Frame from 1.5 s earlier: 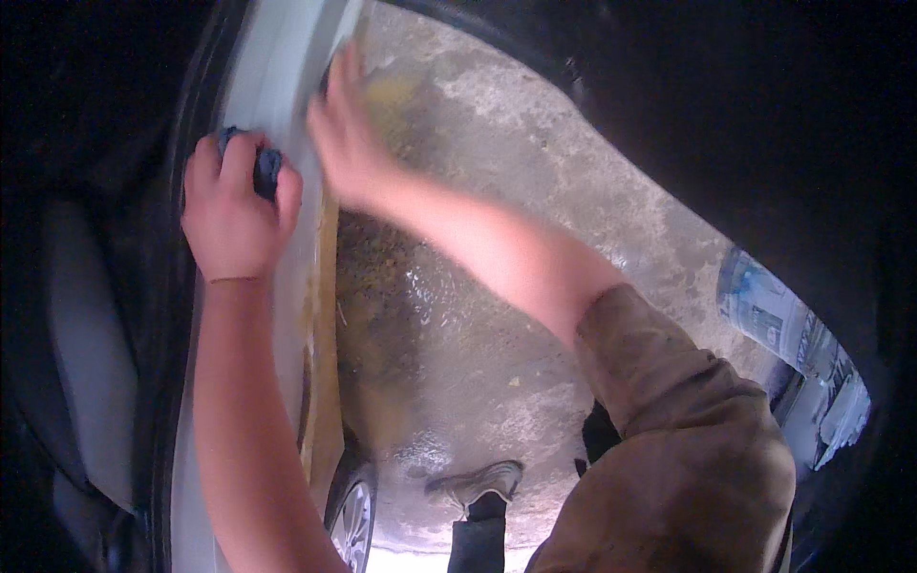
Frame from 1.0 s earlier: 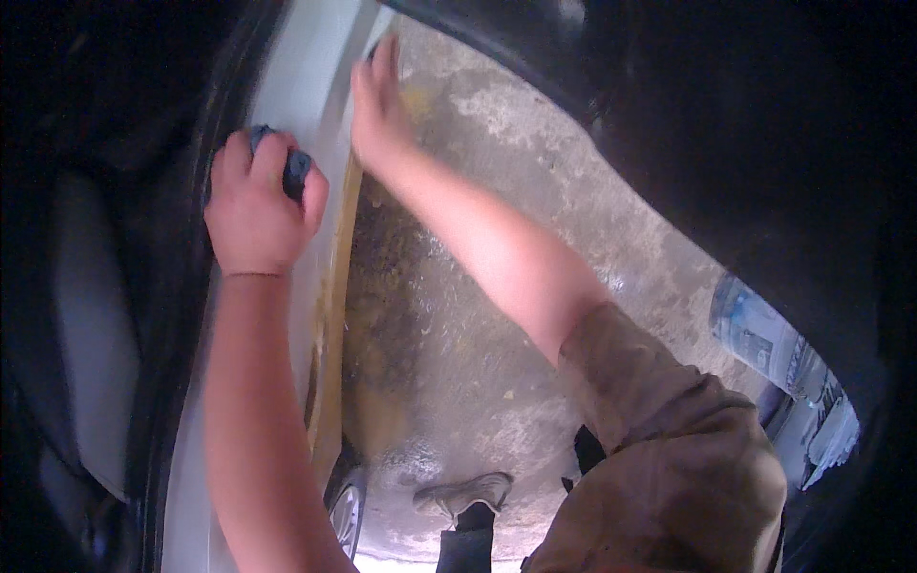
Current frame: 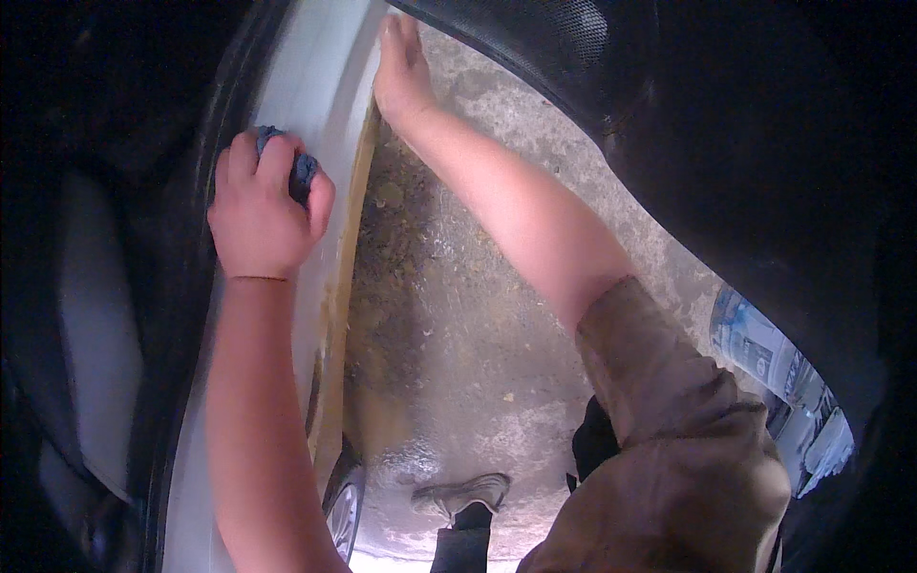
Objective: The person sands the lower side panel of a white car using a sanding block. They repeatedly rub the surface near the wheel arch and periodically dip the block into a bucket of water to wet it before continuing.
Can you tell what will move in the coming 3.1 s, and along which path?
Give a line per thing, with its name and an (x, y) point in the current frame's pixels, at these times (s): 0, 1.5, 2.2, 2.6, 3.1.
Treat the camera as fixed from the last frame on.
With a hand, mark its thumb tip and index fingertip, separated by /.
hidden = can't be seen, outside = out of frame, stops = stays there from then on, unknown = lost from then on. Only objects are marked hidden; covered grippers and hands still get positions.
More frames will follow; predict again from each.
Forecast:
crumpled blue rag: (292, 162) (276, 147) (249, 142) (246, 138) (263, 129)
black sanding block: hidden (477, 242) (735, 331) (840, 324) hidden
left hand: (311, 170)/(295, 151) (289, 149)/(277, 128) (252, 143)/(242, 121) (255, 145)/(237, 117) (279, 129)/(257, 108)
right hand: (354, 69)/(398, 24) (454, 245)/(463, 226) (713, 325)/(729, 328) (830, 317)/(830, 324) (788, 305)/(787, 303)

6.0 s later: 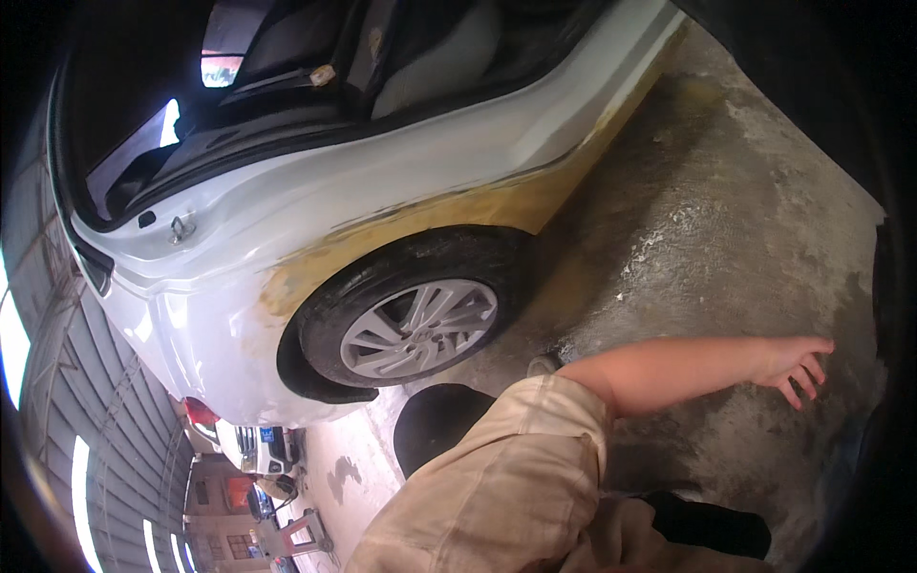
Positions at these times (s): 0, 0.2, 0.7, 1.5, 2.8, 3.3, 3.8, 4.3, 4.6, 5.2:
crumpled blue rag: hidden hidden hidden (653, 191) (678, 27) (660, 15) (654, 23) (650, 19) (650, 21) (650, 27)
black sanding block: hidden hidden hidden (727, 211) (701, 345) (681, 324) (685, 206) (685, 131) (710, 126) (688, 90)
left hand: (826, 343)/(824, 352) (836, 371)/(832, 382) (867, 363)/(861, 378) (683, 172)/(677, 190) (680, 36)/(681, 17) (670, 32)/(669, 11) (662, 37)/(657, 13) (662, 30)/(650, 4) stops

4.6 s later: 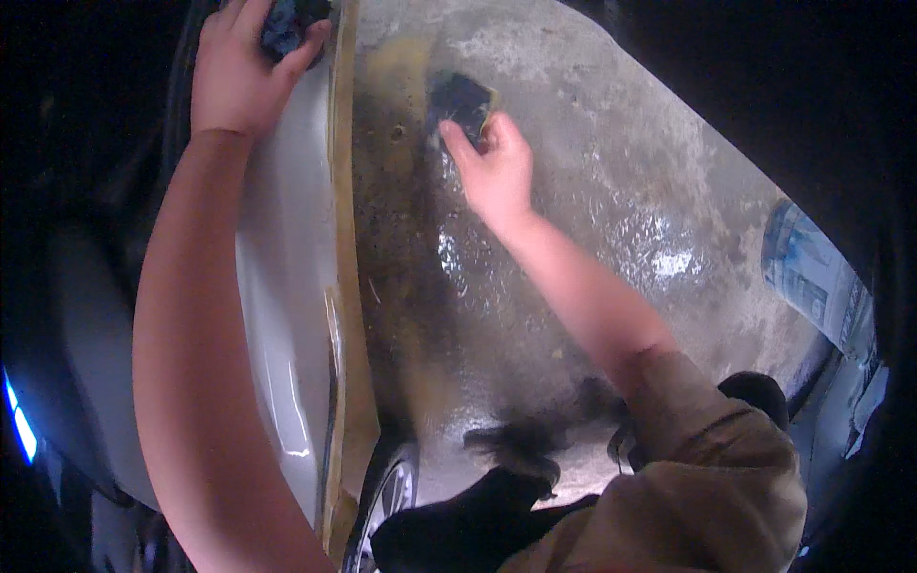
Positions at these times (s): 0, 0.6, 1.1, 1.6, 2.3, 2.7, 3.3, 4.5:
crumpled blue rag: (291, 24) (296, 35) (312, 26) (310, 19) (317, 22) (317, 21) outside outside
black sanding block: (463, 109) (407, 86) (336, 168) (335, 114) (332, 179) (336, 172) hidden (459, 82)
left hand: (317, 23)/outside (309, 38)/(281, 7) (316, 33)/(300, 5) (322, 22)/outside (323, 24)/outside (323, 22)/(303, 2) (339, 2)/outside (324, 1)/outside
right hand: (438, 133)/(457, 130) (396, 99)/(396, 79) (303, 174)/(365, 101) (300, 165)/(366, 85) (300, 195)/(359, 103) (308, 186)/(363, 95) (332, 38)/(346, 24) (460, 72)/(460, 55)

